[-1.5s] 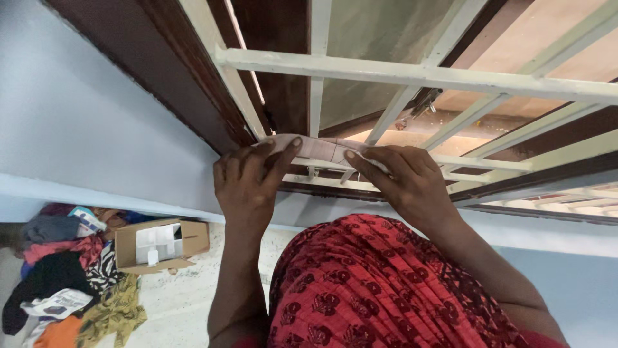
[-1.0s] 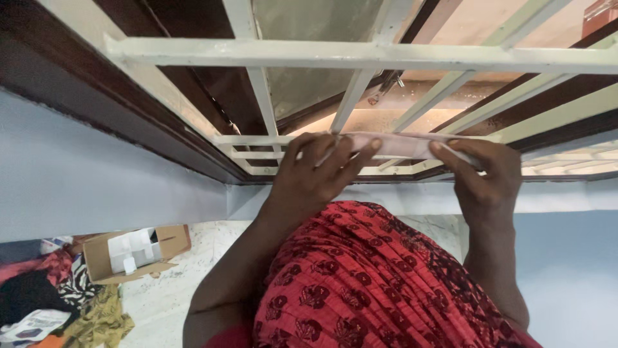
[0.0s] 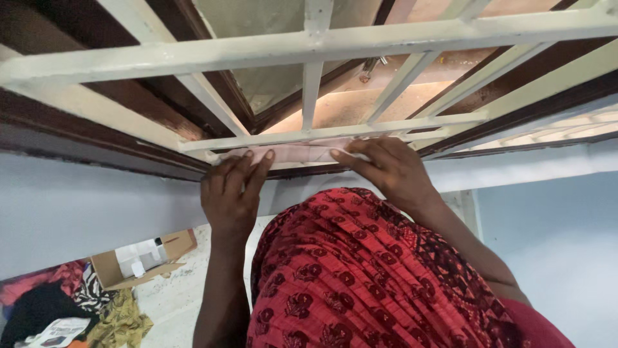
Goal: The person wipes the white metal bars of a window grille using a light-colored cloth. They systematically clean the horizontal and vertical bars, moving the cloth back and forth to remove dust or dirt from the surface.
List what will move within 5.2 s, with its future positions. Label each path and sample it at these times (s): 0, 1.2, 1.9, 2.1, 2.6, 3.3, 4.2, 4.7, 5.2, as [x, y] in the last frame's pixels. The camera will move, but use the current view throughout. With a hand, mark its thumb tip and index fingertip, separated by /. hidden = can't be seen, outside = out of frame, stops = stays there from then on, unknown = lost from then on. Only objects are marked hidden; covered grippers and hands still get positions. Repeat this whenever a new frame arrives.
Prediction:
folded pale pink cloth: [297, 153] [295, 137] [444, 125] [565, 71] [364, 43] [570, 41] outside outside outside
left hand: [256, 170]/[269, 152] [235, 150]/[257, 140] [378, 150]/[414, 135] [445, 119]/[491, 94] [261, 79]/[293, 54] [467, 85]/[532, 44] [366, 281]/[406, 241] [428, 289]/[441, 260] [451, 213]/[482, 203]
right hand: [361, 164]/[335, 151] [371, 158]/[345, 142] [519, 136]/[502, 133] outside [471, 68]/[443, 60] outside outside unknown

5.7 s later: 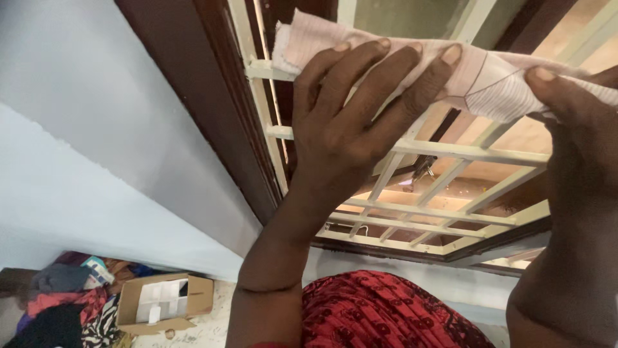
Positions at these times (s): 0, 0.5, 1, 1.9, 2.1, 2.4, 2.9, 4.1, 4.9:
folded pale pink cloth: [459, 75] [600, 83] [596, 52] [605, 23] [596, 22] [574, 18] [542, 46] [565, 89] [492, 67]
left hand: [432, 102]/[453, 56] [569, 97]/outside [607, 74]/[588, 21] [587, 36]/[542, 21] [570, 31]/[521, 23] [537, 37]/[496, 29] [527, 58]/[497, 45] [506, 120]/[546, 90] [408, 81]/[455, 60]
right hand: [542, 106]/[542, 91] outside outside outside outside outside [596, 70]/outside outside [559, 104]/[574, 65]

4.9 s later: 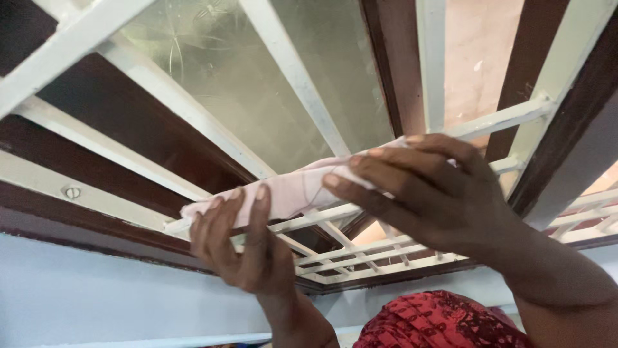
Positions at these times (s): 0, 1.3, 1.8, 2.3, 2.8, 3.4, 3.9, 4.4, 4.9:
folded pale pink cloth: [295, 190] [370, 202] [411, 199] [366, 217] [377, 233] [406, 225] [402, 232] [336, 244] [409, 234]
left hand: [254, 218]/[269, 195] [343, 227]/[346, 214] [379, 218]/[382, 219] [343, 230]/[342, 227] [355, 254]/[361, 241] [363, 233]/[388, 224] [366, 253]/[380, 237] [312, 258]/[318, 247] [375, 253]/[387, 240]
right hand: [366, 190]/[337, 176] [441, 201]/[411, 189] [458, 201]/[447, 190] [416, 217]/[398, 207] [439, 244]/[414, 229] [452, 219]/[438, 219] [444, 240]/[425, 230] [388, 256]/[362, 241] [463, 245]/[439, 234]

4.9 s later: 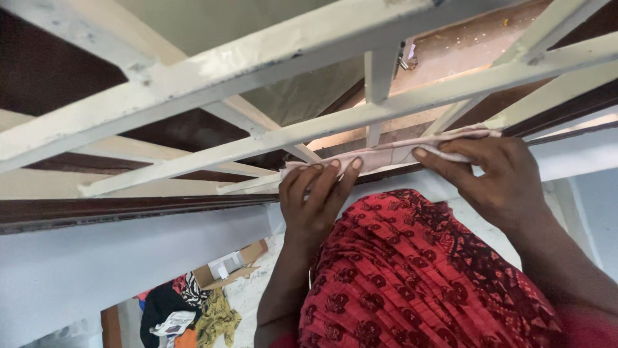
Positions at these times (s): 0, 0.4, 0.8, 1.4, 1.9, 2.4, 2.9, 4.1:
folded pale pink cloth: [381, 156] [379, 167] [332, 175] [358, 167] [406, 153] [312, 175] [328, 182] [306, 183]
left hand: [339, 180]/[354, 166] [340, 189]/[358, 170] [302, 192]/[312, 177] [321, 184]/[336, 174] [364, 179]/[376, 171] [284, 180]/[290, 179] [294, 188]/[302, 187] [267, 193]/[279, 190]
right hand: [442, 166]/[419, 156] [434, 171]/[408, 156] [389, 181]/[362, 170] [411, 172]/[387, 160] [465, 161]/[448, 155] [381, 182]/[352, 169] [396, 182]/[369, 173] [379, 185]/[347, 176]

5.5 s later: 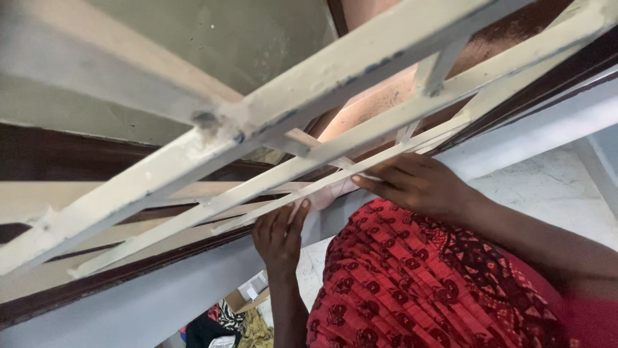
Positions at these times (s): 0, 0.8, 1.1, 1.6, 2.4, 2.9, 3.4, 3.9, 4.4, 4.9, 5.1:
folded pale pink cloth: [330, 191] [368, 167] [350, 181] [271, 206] [345, 185] [271, 209] [344, 188] [350, 190] [283, 214] [327, 202] [368, 181]
left hand: [292, 215]/[303, 203] [330, 197]/[336, 192] [314, 207]/[320, 205] [238, 224]/[240, 223] [309, 213]/[315, 207] [237, 222]/[241, 223] [305, 215]/[308, 215] [312, 219]/[315, 217] [250, 230]/[253, 230] [285, 226]/[294, 218] [326, 209]/[332, 198]
right hand: [388, 192]/[357, 178] [441, 162]/[410, 151] [422, 178]/[391, 162] [332, 207]/[303, 204] [423, 174]/[389, 158] [329, 202]/[301, 195] [422, 174]/[386, 169] [414, 195]/[391, 166] [345, 208]/[316, 195] [390, 207]/[361, 198] [433, 186]/[405, 166]

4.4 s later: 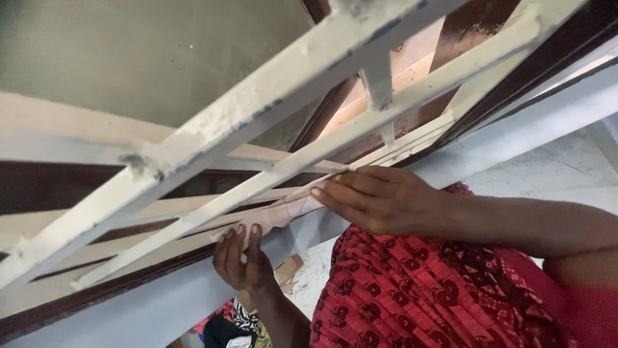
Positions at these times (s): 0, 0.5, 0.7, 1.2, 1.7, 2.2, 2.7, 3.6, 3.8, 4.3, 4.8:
folded pale pink cloth: [285, 210] [329, 198] [369, 175] [330, 198] [288, 219] [350, 170] [280, 202] [377, 162] [399, 142] [293, 151] [287, 163]
left hand: [254, 227]/[256, 227] [288, 223]/[297, 214] [329, 205]/[334, 193] [300, 216]/[300, 210] [255, 239]/[263, 231] [314, 200]/[316, 188] [245, 226]/[253, 216] [338, 202]/[344, 186] [325, 198]/[322, 195] [256, 196]/[236, 181] [278, 200]/[223, 179]
right hand: [346, 201]/[317, 189] [392, 200]/[362, 192] [434, 178]/[405, 158] [391, 194]/[365, 179] [347, 212]/[320, 205] [406, 155]/[388, 151] [350, 194]/[321, 186] [469, 146]/[436, 143] [481, 124]/[471, 134] [374, 118]/[372, 102] [372, 142]/[372, 93]

